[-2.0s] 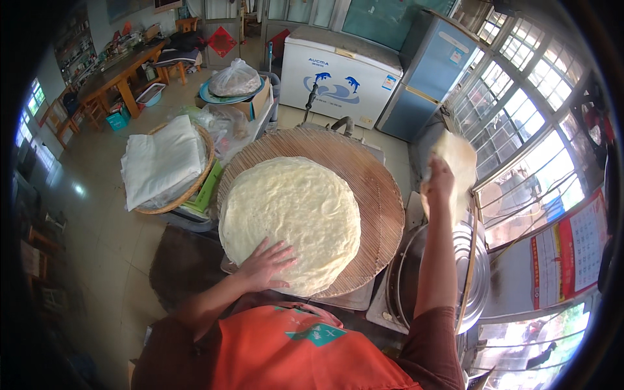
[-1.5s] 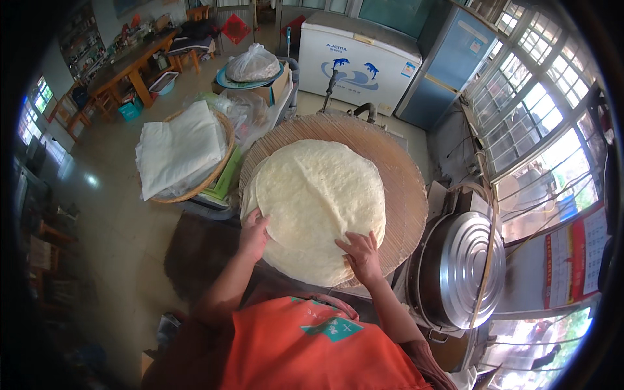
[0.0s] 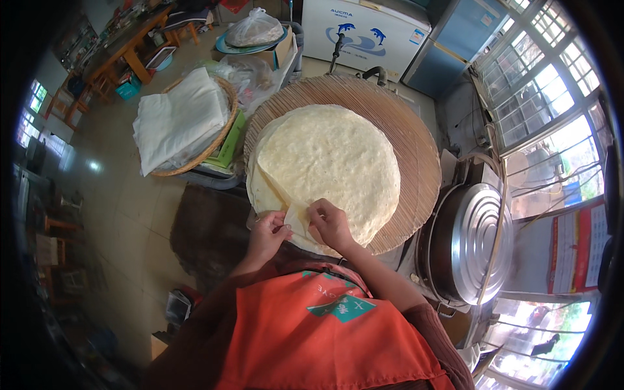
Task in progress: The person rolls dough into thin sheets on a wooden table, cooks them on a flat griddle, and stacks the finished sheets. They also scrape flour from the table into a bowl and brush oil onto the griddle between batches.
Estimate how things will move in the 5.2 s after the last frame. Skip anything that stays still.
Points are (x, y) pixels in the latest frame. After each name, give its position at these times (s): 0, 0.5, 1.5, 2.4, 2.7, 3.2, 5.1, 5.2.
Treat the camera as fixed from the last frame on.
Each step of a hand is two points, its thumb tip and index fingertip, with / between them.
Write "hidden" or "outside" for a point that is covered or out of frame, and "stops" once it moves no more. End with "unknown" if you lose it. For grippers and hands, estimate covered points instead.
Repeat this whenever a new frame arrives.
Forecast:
thin round flatbread: (328, 177) (336, 180) (339, 178) (330, 179) (331, 181) (365, 182) (469, 315) (471, 310)
left hand: (290, 224)/(288, 216) (279, 221)/(275, 209) (272, 198)/(267, 191) (271, 142)/(269, 134) (326, 131)/(320, 121) (305, 111)/(297, 108) (342, 164)/(343, 143) (335, 174)/(336, 150)
right hand: (307, 215)/(309, 213) (345, 197)/(345, 200) (387, 210)/(393, 199) (372, 163)/(378, 151) (333, 142)/(340, 129) (420, 183)/(410, 183) (490, 308)/(495, 305) (495, 301)/(500, 298)

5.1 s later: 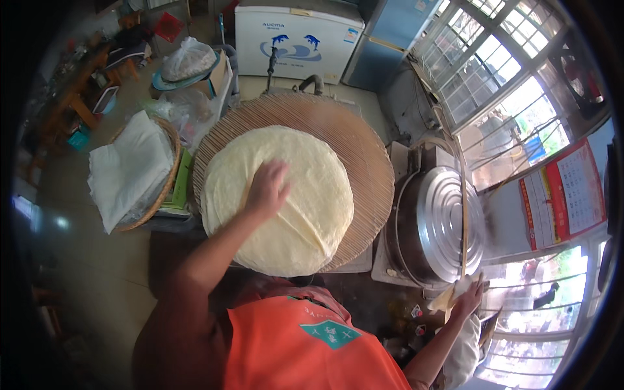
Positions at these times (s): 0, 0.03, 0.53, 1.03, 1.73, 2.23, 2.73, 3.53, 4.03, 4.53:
thin round flatbread: (454, 294) (455, 290) (357, 136) (278, 201) (286, 192) stops
thin round flatbread: hidden hidden hidden hidden hidden hidden hidden (482, 245) (465, 225) (413, 149)
long wooden turning stick: (464, 216) (464, 216) (464, 216) (464, 216) (464, 216) (467, 219) (471, 288) (464, 312) (444, 248) (400, 215)
round metal griddle lid: (449, 224) (449, 224) (449, 224) (449, 224) (449, 224) (449, 224) (449, 224) (499, 150) (502, 172) (502, 172)
left hand: (291, 184)/(288, 163) (286, 196)/(281, 172) (216, 205)/(214, 182) (240, 229)/(236, 206) (256, 211)/(255, 186) (393, 274)/(396, 265) (411, 297)/(411, 284) (550, 157)/(555, 140) (300, 312)/(297, 305) (295, 333)/(295, 334)
right hand: (474, 283)/(478, 278) (477, 276)/(481, 271) (451, 209)/(438, 190) (329, 233)/(340, 209) (379, 270)/(394, 258) (449, 268)/(453, 265) (429, 340)/(432, 342) (454, 353)/(451, 359) (438, 277)/(436, 282) (422, 261)/(424, 247)

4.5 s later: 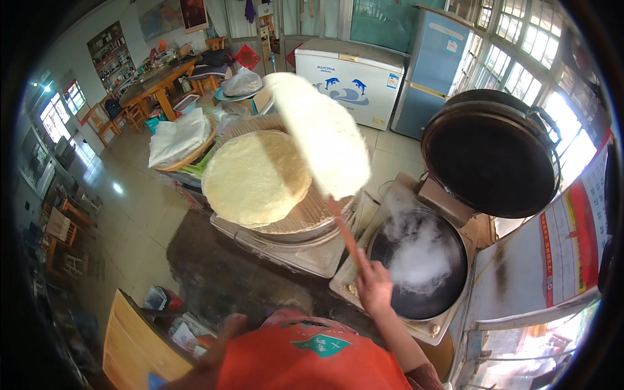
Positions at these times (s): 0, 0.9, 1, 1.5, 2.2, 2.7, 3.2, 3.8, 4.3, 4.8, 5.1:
thin round flatbread: (322, 135) (268, 200) stops
long wooden turning stick: (336, 213) (258, 207) stops
straw hand brush: outside outside outside outside outside outside (433, 337) (435, 299) (407, 299) (436, 263) (436, 268)
left hand: (244, 321)/(244, 323) (230, 336)/(233, 338) (245, 352)/(246, 353) outside (254, 327)/(250, 330) (332, 336)/(330, 332) (293, 342)/(287, 339) (275, 326)/(270, 325) (318, 317)/(316, 317) (300, 329)/(296, 328) (305, 324)/(301, 324)
right hand: (361, 276)/(361, 256) (228, 280)/(230, 278) (249, 303)/(246, 303) (291, 344)/(295, 347) outside/(434, 389) outside (433, 385)/(441, 374) (431, 331)/(435, 327) (406, 312)/(415, 293) (424, 284)/(429, 271) (425, 286)/(426, 278)

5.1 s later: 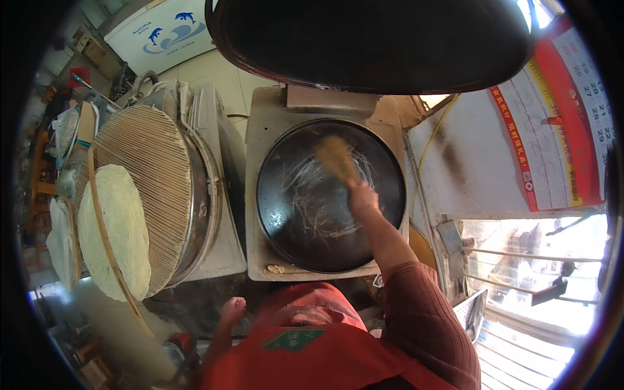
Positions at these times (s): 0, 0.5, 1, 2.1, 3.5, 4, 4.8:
straw hand brush: (343, 168) (318, 169) (326, 206) (329, 227) (331, 212) (329, 201) (346, 230)
left hand: (243, 301)/(243, 301) (234, 301)/(236, 301) (236, 306)/(237, 306) (238, 285)/(239, 289) (230, 285)/(231, 289) (236, 264)/(237, 265) (241, 257)/(242, 257)
right hand: (339, 199)/(335, 187) (326, 198)/(326, 189) (346, 221)/(340, 209) (357, 285)/(365, 273) (364, 244)/(375, 216) (351, 227)/(359, 221) (360, 266)/(372, 255)

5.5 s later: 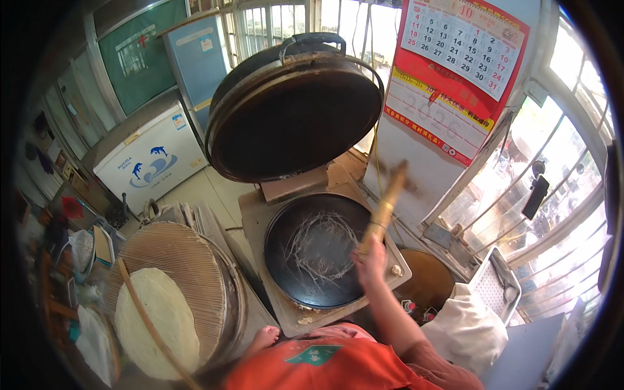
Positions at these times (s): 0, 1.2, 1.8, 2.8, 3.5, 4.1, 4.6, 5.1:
round metal griddle lid: (294, 115) (294, 115) (294, 115) (294, 115) (298, 116) (306, 124) (320, 138) (323, 223)
straw hand brush: (384, 208) (293, 216) (350, 265) (329, 256) (365, 224) (413, 234) (412, 252) (488, 261)
left hand: (276, 329)/(277, 331) (266, 327)/(266, 327) (275, 333)/(274, 332) (262, 282)/(265, 273) (334, 41)/(307, 28) (355, 69)/(322, 52) (377, 133)/(357, 97) (378, 315)/(366, 299)
right hand: (374, 237)/(369, 240) (271, 236)/(264, 245) (377, 300)/(378, 296) (363, 273)/(359, 258) (356, 260)/(365, 249) (389, 284)/(407, 272) (401, 291)/(411, 276) (493, 306)/(503, 294)

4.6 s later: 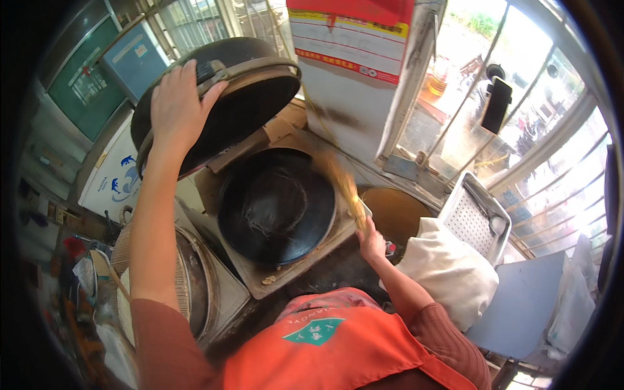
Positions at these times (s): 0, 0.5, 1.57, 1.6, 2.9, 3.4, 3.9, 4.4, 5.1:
thin round flatbread: (149, 307) (149, 307) (149, 307) (149, 307) (140, 294) (133, 296) (139, 297) (129, 286) (218, 271)
long wooden turning stick: (117, 280) hidden (137, 299) (139, 301) (249, 217) stops
round metal griddle lid: (222, 102) (257, 180) (262, 186) stops
straw hand brush: (346, 190) (458, 189) hidden hidden (444, 228) stops
left hand: (219, 83)/(191, 62) (317, 266)/(304, 249) (190, 335)/(197, 330) (195, 329)/(198, 324) (148, 280)/(149, 280) (123, 337)/(122, 330) (153, 300)/(147, 296) (106, 280)/(103, 281) (144, 276)/(135, 266)
right hand: (354, 235)/(364, 217) (477, 241)/(486, 225) (200, 324)/(205, 317) (192, 324)/(199, 319) (154, 268)/(154, 258) (183, 229)/(179, 225) (164, 297)/(152, 283) (151, 214)/(148, 219) (257, 241)/(258, 228)

